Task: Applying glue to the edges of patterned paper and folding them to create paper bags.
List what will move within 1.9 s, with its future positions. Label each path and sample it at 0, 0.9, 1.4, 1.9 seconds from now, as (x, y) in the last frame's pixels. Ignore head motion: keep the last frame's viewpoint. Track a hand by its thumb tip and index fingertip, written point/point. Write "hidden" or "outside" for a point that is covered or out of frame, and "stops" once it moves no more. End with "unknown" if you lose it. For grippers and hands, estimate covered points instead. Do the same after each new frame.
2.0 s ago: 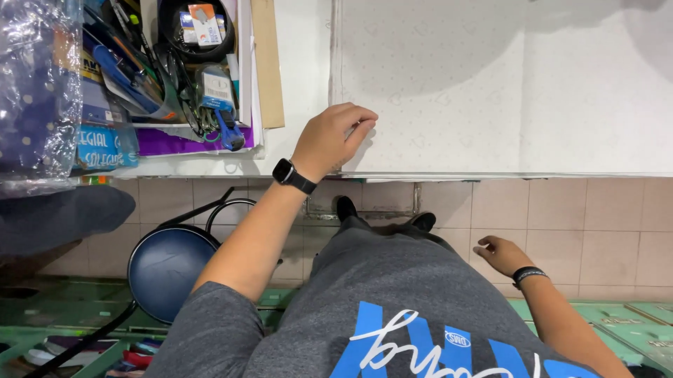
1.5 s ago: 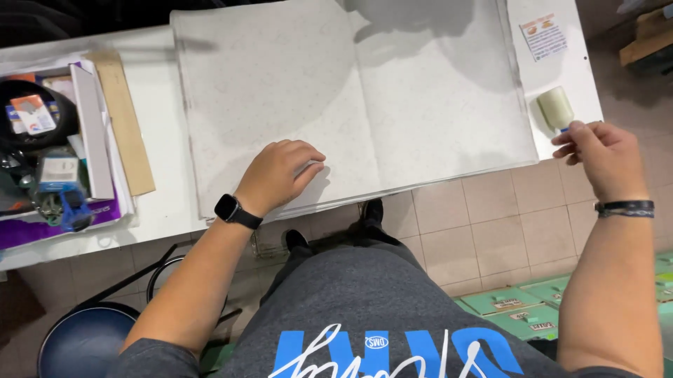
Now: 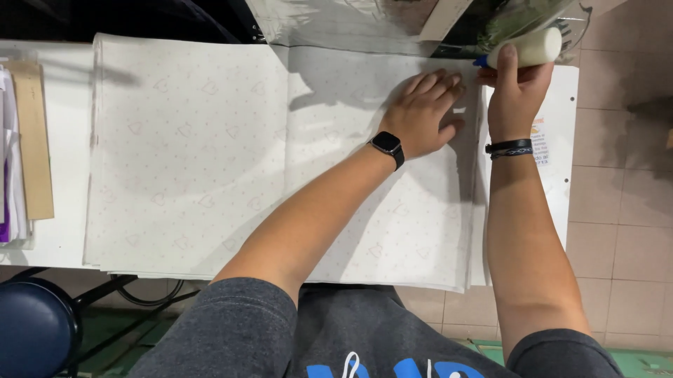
white glue bottle with blue nozzle: (523, 50) (505, 49) (504, 69) (500, 111)
left hand: (460, 123)/(462, 89) (457, 121)/(457, 95) (454, 115)/(456, 86) (447, 109)/(454, 85)
right hand: (511, 47)/(515, 51) (486, 44)/(505, 42) (485, 64)/(501, 65) (479, 106)/(496, 109)

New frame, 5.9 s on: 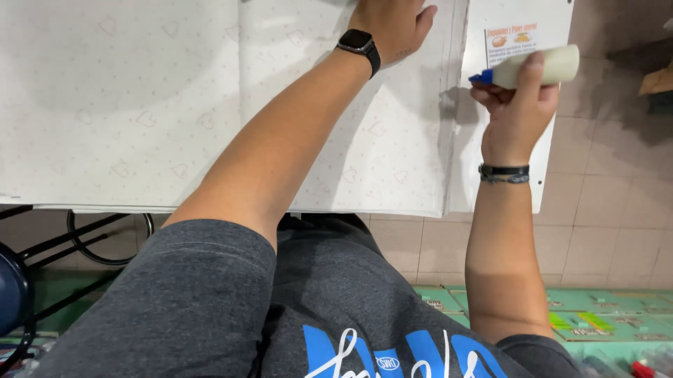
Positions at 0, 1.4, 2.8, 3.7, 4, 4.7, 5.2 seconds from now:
white glue bottle with blue nozzle: (530, 68) (36, 187) (3, 214) (97, 216) (132, 216) (200, 215) (239, 212)
right hand: (535, 57)/(516, 61) (17, 205)/(33, 166) outside/(3, 201) (79, 229)/(98, 203) (113, 227)/(133, 202) (181, 220)/(198, 203) (219, 217)/(238, 201)

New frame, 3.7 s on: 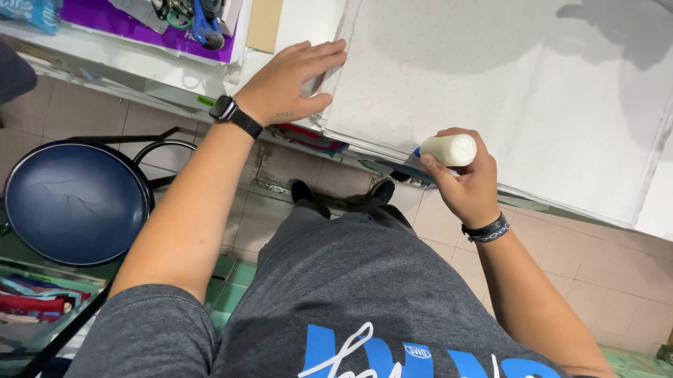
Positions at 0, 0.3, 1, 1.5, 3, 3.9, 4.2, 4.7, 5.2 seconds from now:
white glue bottle with blue nozzle: (448, 150) (472, 158) (520, 172) (546, 178) (622, 207) (664, 222) outside outside (641, 179)
white paper sheet with red hearts: (526, 79) (526, 79) (526, 79) (526, 79) (529, 83) (560, 80) (556, 83) (534, 98) (529, 111)
left hand: (327, 96)/(347, 58) (328, 97)/(350, 58) (332, 100)/(352, 58) (338, 96)/(356, 56) (338, 54)/(395, 14) (534, 27)/(529, 20) (532, 41)/(560, 42) (577, 107)/(586, 110) (567, 126)/(572, 132)
right hand: (425, 158)/(441, 139) (450, 164)/(466, 147) (498, 173)/(516, 162) (525, 178)/(544, 169) (606, 202)/(623, 199) (649, 216)/(667, 215) (665, 219)/outside outside (645, 172)/(660, 189)

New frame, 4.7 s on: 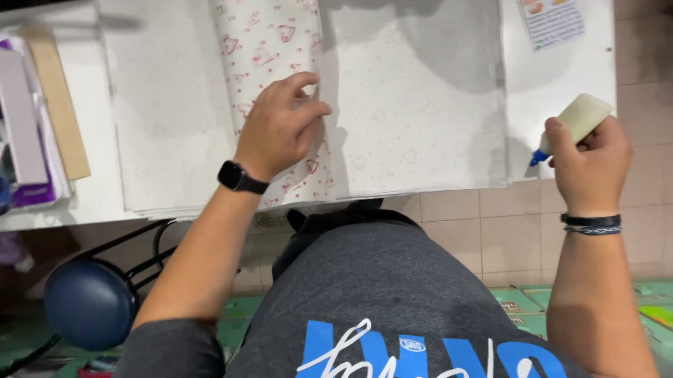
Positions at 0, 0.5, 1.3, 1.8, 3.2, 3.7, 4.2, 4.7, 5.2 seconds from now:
white glue bottle with blue nozzle: (573, 124) (526, 115) stops
white paper sheet with red hearts: (342, 94) (370, 98) (380, 95) (382, 95) (384, 93) (381, 93) (379, 94) (376, 97) (381, 92)
left hand: (314, 114)/(324, 112) (349, 121)/(360, 123) (359, 118)/(368, 122) (361, 119)/(369, 119) (353, 205)/(377, 192) (252, 204)/(291, 200) (251, 225)/(260, 190) (249, 210)/(246, 165) (257, 136)/(234, 82)
right hand: (553, 123)/(566, 133) (516, 110)/(550, 119) (371, 157)/(385, 155) (373, 151)/(382, 159) (373, 154)/(381, 153) (374, 155)/(383, 161) (292, 183)/(299, 170) (248, 202)/(257, 156) (243, 207)/(264, 169)

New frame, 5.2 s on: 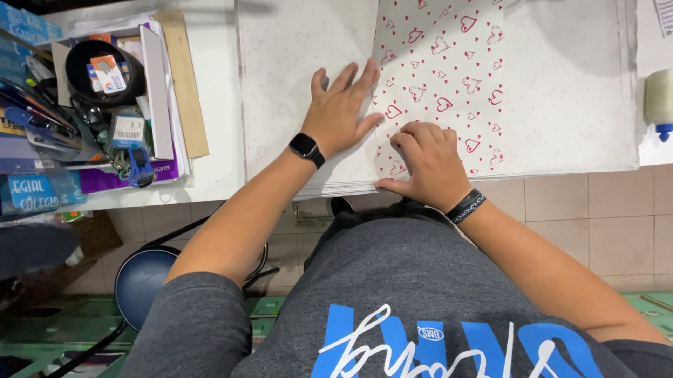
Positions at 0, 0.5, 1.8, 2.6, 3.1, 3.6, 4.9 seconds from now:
white paper sheet with red hearts: (503, 76) (500, 69) (493, 60) (493, 60) (494, 64) (508, 66) (453, 78)
left hand: (384, 117)/(373, 62) (373, 25)/outside (380, 58)/(358, 59) (360, 93)/(368, 97) (370, 96)/(374, 100) (382, 99)/(383, 105) (499, 183)/(507, 172)
right hand: (373, 185)/(397, 147) (375, 187)/(403, 150) (614, 164)/(622, 159) outside/(667, 142) (668, 122)/(655, 123) (668, 120)/(668, 133) (512, 142)/(514, 146)

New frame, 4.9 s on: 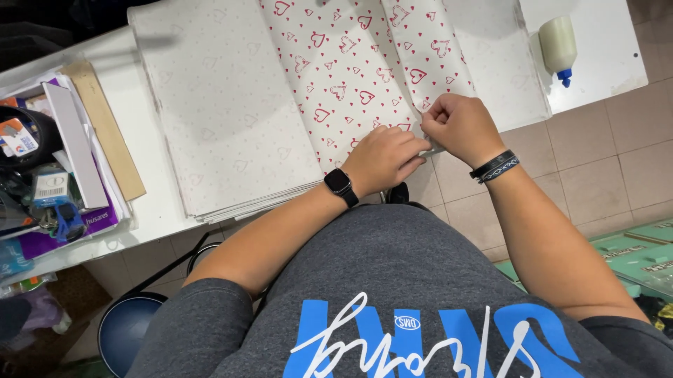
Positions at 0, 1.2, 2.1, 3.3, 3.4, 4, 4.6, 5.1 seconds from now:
white paper sheet with red hearts: (366, 68) (365, 65) (362, 70) (360, 61) (362, 60) (365, 57) (368, 58) (370, 52)
left hand: (423, 160)/(428, 148) (427, 148)/(429, 143) (432, 144)/(435, 139) (428, 138)/(452, 134) (430, 138)/(451, 134) (433, 139)/(447, 137) (419, 160)/(426, 153) (410, 161)/(416, 156)
right hand: (429, 118)/(433, 121) (454, 116)/(462, 90) (465, 117)/(472, 95) (448, 36)/outside (442, 19)/outside outside outside outside

